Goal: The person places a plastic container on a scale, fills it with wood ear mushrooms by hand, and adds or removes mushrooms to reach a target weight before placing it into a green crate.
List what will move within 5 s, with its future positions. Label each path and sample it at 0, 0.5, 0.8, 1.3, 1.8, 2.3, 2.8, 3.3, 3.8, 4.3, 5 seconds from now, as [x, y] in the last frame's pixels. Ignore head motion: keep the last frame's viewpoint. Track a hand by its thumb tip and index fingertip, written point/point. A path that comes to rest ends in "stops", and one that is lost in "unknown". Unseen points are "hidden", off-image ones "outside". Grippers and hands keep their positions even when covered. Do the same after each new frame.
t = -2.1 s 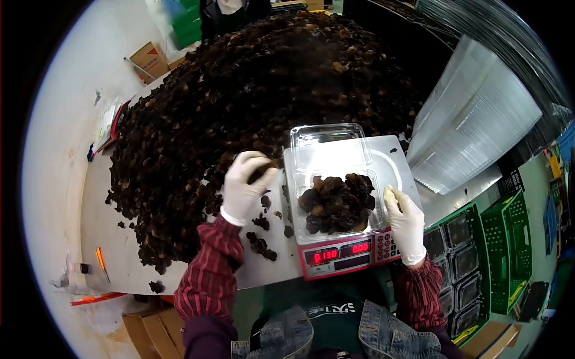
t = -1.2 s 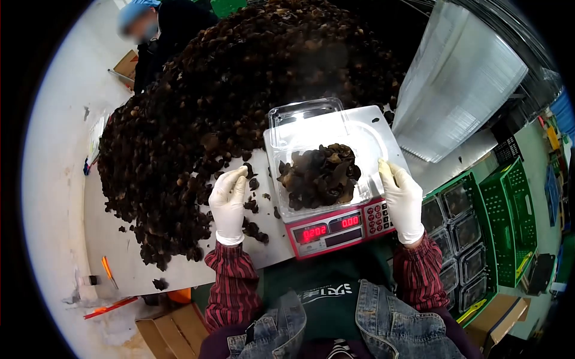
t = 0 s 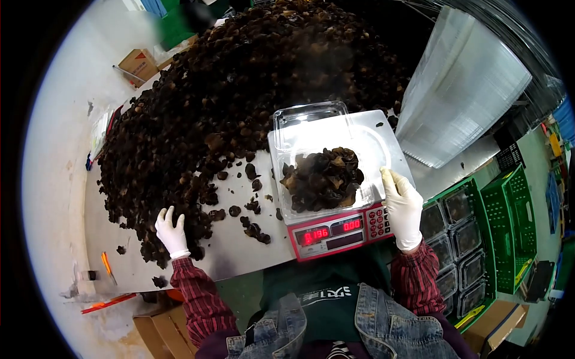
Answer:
clear plastic clamshell container: [318, 167] [318, 167] [318, 167] [318, 167] [318, 167] [318, 164] [322, 182] [477, 267] [444, 317] [447, 312] hidden
small clump of wood ear mushrooms: hidden [293, 181] [290, 183] [247, 179] hidden hidden hidden hidden hidden hidden hidden
left hand: [178, 213]/[171, 207] [291, 194]/[291, 173] [289, 197]/[288, 178] [252, 191]/[237, 170] [297, 186]/[295, 159] [274, 129]/[265, 112] [286, 217]/[276, 193] [265, 204]/[264, 192] [233, 219]/[232, 213] [240, 227]/[240, 220] [220, 141]/[214, 127]
right hand: [384, 180]/[387, 169] [385, 185]/[387, 176] [384, 187]/[385, 176] [385, 188]/[385, 175] [383, 188]/[384, 176] [365, 186]/[362, 185] [367, 197]/[360, 182] [495, 272]/[492, 265] [462, 310]/[456, 316] [471, 270]/[472, 269] [504, 44]/[512, 60]

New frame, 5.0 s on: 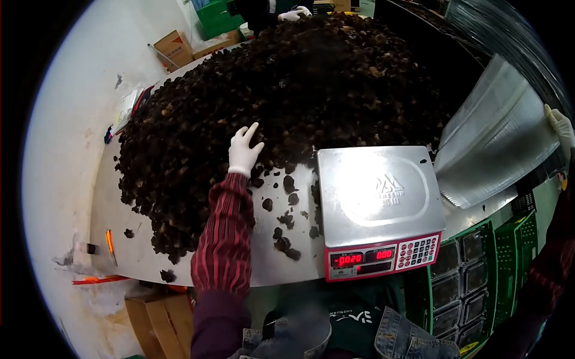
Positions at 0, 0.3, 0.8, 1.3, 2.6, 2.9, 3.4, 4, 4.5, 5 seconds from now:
left hand: [261, 146]/[258, 130] [293, 173]/[295, 165] [184, 206]/[181, 192] [284, 190]/[274, 190] [307, 245]/[310, 225] [293, 207]/[289, 192] [261, 138]/[251, 125] [266, 179]/[262, 155] [280, 230]/[273, 211] [291, 239]/[293, 226]

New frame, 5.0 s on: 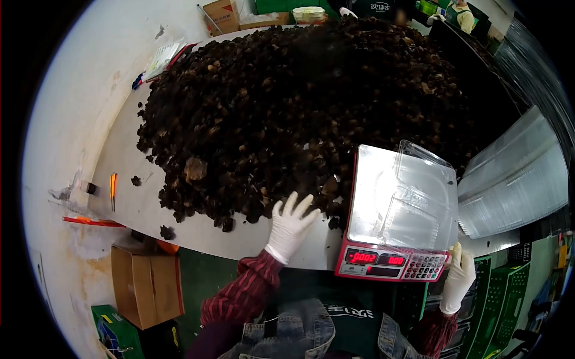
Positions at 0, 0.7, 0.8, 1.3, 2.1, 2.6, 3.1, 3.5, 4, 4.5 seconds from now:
clear plastic clamshell container: [417, 200] [417, 200] [417, 200] [417, 200] [396, 183] [395, 196] stops
handful of wood ear mushrooms: hidden hidden [298, 203] [302, 205] [398, 217] stops
handful of wood ear mushrooms: hidden hidden hidden hidden hidden hidden [301, 181] [307, 162] [401, 217] [373, 209]
left hand: [311, 224]/[316, 212] [317, 222]/[314, 209] [311, 222]/[305, 204] [306, 224]/[308, 206] [403, 244]/[418, 228] [306, 193]/[304, 167] [306, 194]/[304, 188] [313, 167]/[311, 162] [407, 244]/[423, 217] [326, 215]/[328, 189]
right hand: [456, 249]/[453, 252] [457, 249]/[457, 244] [458, 248]/[458, 243] [454, 243]/[458, 241] [430, 222]/[429, 215] [447, 229]/[442, 226] [435, 231]/[436, 226] [438, 217]/[440, 213] [424, 222]/[434, 214] [451, 227]/[453, 225]

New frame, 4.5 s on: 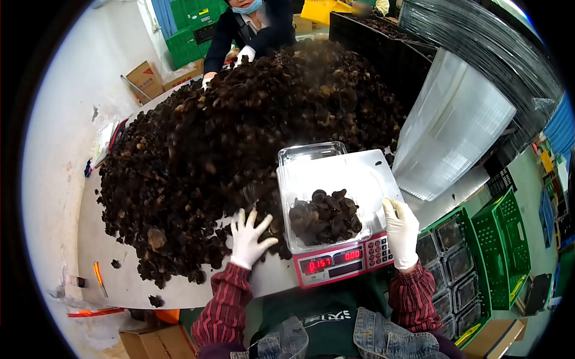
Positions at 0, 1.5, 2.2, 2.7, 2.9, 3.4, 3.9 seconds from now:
left hand: [274, 239]/[267, 216] [300, 192]/[300, 172] [326, 230]/[324, 199] [288, 199]/[292, 190] [277, 210]/[278, 200] [254, 249]/[255, 238] [311, 235]/[315, 212]
right hand: [386, 205]/[389, 201] [386, 203]/[389, 196] [373, 212]/[375, 196] [362, 207]/[359, 192] [350, 202]/[341, 193] [310, 255]/[308, 240] [344, 195]/[342, 188]

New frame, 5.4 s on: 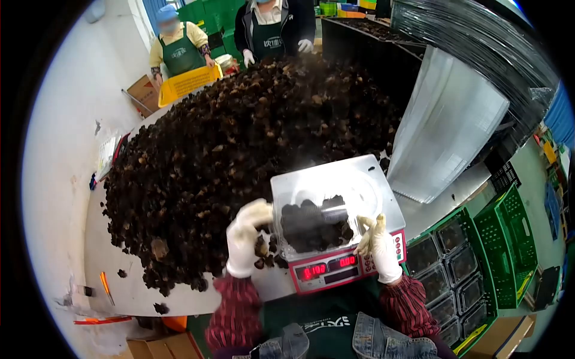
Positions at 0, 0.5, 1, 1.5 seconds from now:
clear plastic clamshell container: [314, 224] [318, 231] [472, 290] [459, 234]
handful of wood ear mushrooms: [314, 226] [327, 234] [475, 293] [463, 236]
left hand: [262, 220]/[266, 206] [290, 262]/[278, 247] [290, 262]/[293, 254] [266, 280]/[268, 273]
right hand: [377, 217]/[358, 221] [362, 244]/[356, 225] [494, 299]/[492, 291] [472, 240]/[465, 249]

